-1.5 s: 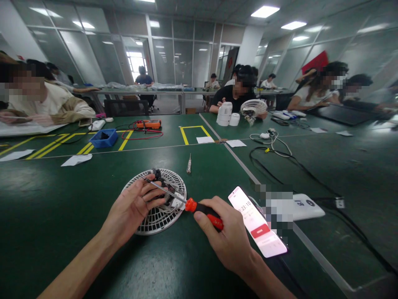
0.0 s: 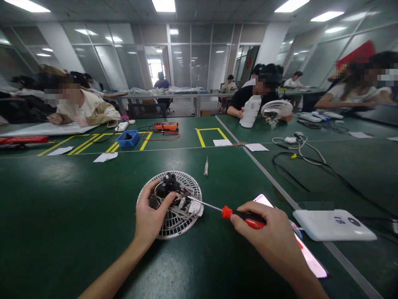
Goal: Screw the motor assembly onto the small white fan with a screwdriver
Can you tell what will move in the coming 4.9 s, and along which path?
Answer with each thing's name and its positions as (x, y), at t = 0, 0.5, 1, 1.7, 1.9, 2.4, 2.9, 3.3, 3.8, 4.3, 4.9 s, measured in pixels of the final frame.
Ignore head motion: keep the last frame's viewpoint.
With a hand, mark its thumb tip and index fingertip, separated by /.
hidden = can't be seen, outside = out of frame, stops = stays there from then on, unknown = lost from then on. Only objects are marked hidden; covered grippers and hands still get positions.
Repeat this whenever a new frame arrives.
white fan grille with motor assembly: (170, 203) (170, 204) (170, 205) (169, 206) (169, 206) (170, 207) (168, 206) (160, 204) stops
red and black screwdriver: (227, 213) (223, 213) (223, 215) (227, 214) (226, 213) (226, 212) (223, 205) (210, 206) (214, 201) stops
left hand: (174, 192)/(162, 180) (177, 193)/(161, 181) (178, 194)/(161, 183) (179, 196)/(163, 183) (179, 196)/(163, 184) (179, 196)/(162, 184) (177, 194)/(159, 184) (168, 191)/(149, 182) (169, 193)/(151, 183) stops
right hand: (233, 214)/(233, 220) (227, 222)/(229, 205) (228, 213)/(229, 217) (229, 226)/(236, 219) (231, 207)/(234, 226) (233, 205)/(230, 211) (234, 199)/(239, 186) (229, 217)/(236, 193) (239, 204)/(241, 195) (240, 206)/(239, 193) (234, 194)/(232, 202)

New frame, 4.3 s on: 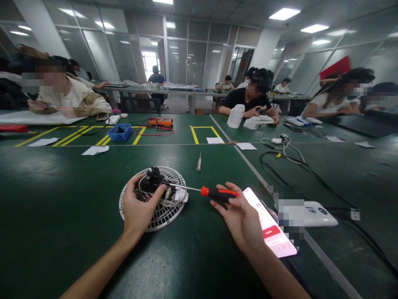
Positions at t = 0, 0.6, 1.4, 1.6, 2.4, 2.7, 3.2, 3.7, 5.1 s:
white fan grille with motor assembly: (154, 197) (154, 198) (155, 198) (155, 199) (155, 198) (155, 199) (155, 199) (155, 199) (164, 205)
red and black screwdriver: (205, 192) (206, 193) (208, 193) (208, 193) (209, 192) (208, 194) (209, 194) (209, 192) (222, 192)
left hand: (164, 185)/(146, 175) (164, 185)/(146, 175) (161, 184)/(147, 176) (157, 183)/(147, 177) (163, 185)/(145, 169) (163, 186)/(144, 170) (166, 187)/(145, 171) (166, 188)/(145, 172) (176, 190)/(158, 180)
right hand: (229, 195)/(229, 185) (225, 185)/(223, 194) (224, 191)/(226, 189) (225, 186)/(225, 192) (227, 189)/(228, 190) (232, 188)/(226, 189) (226, 193)/(227, 184) (229, 185)/(226, 191) (228, 185)/(235, 185)

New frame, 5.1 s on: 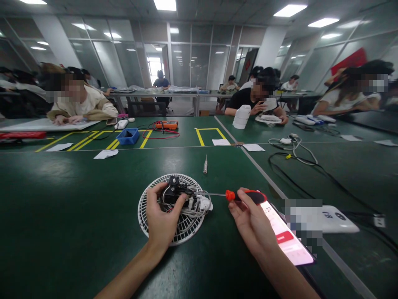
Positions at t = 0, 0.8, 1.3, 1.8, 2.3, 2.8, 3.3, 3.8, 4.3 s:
right hand: (237, 189)/(244, 189) (233, 192)/(235, 194) (232, 191)/(234, 188) (238, 188)/(237, 189) (235, 189)/(238, 189) (238, 188)/(239, 189) (239, 188)/(242, 188) stops

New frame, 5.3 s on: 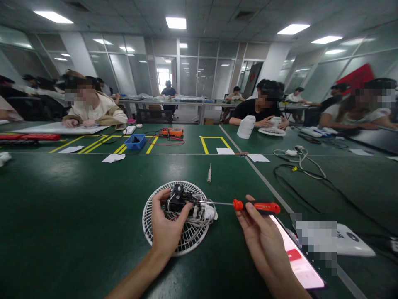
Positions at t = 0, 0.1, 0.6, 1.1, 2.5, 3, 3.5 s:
red and black screwdriver: (238, 205) (237, 204) (237, 206) (235, 206) (238, 209) (249, 211) (239, 228)
right hand: (247, 201)/(251, 197) (245, 204)/(251, 197) (242, 207)/(254, 198) (241, 205)/(249, 199) (243, 203)/(249, 206) (256, 201)/(259, 206) (229, 224)/(237, 193)

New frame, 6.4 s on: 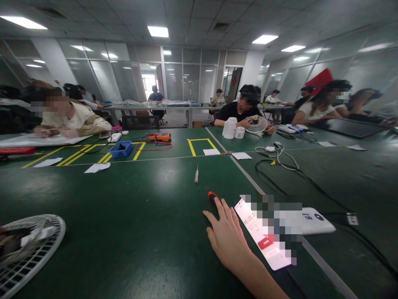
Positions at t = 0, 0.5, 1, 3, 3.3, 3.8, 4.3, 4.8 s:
white fan grille with motor assembly: hidden hidden (26, 248) (96, 220) (142, 209) (163, 208) (172, 207) (172, 207)
right hand: (211, 228)/(203, 211) (211, 229)/(203, 212) (202, 232)/(190, 218) (194, 242)/(185, 216) (193, 243)/(185, 216) (191, 241)/(191, 214) (205, 226)/(198, 227) (195, 249)/(193, 242)

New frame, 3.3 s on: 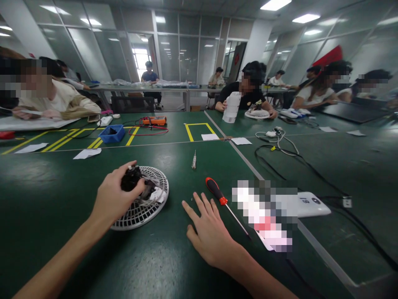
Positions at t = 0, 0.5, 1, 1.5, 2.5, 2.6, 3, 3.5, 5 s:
white fan grille with motor assembly: (137, 196) (159, 194) (169, 193) stops
red and black screwdriver: (223, 201) (223, 201) (223, 201) (223, 201) (223, 201) (223, 201) (216, 207) (219, 202) (208, 196)
left hand: (143, 178)/(136, 163) (170, 178)/(164, 160) (183, 180)/(172, 156) (187, 234)/(192, 220) (176, 216)/(181, 216) (173, 214)/(178, 214) (169, 210)/(174, 209) (166, 209)/(170, 207) (164, 205)/(168, 203)
right hand: (191, 227)/(183, 202) (189, 226)/(189, 200) (203, 211)/(196, 212) (193, 233)/(190, 227) (213, 196)/(219, 205) (213, 197)/(214, 187) (214, 202)/(216, 183) (219, 188)/(224, 174) (214, 192)/(226, 187)

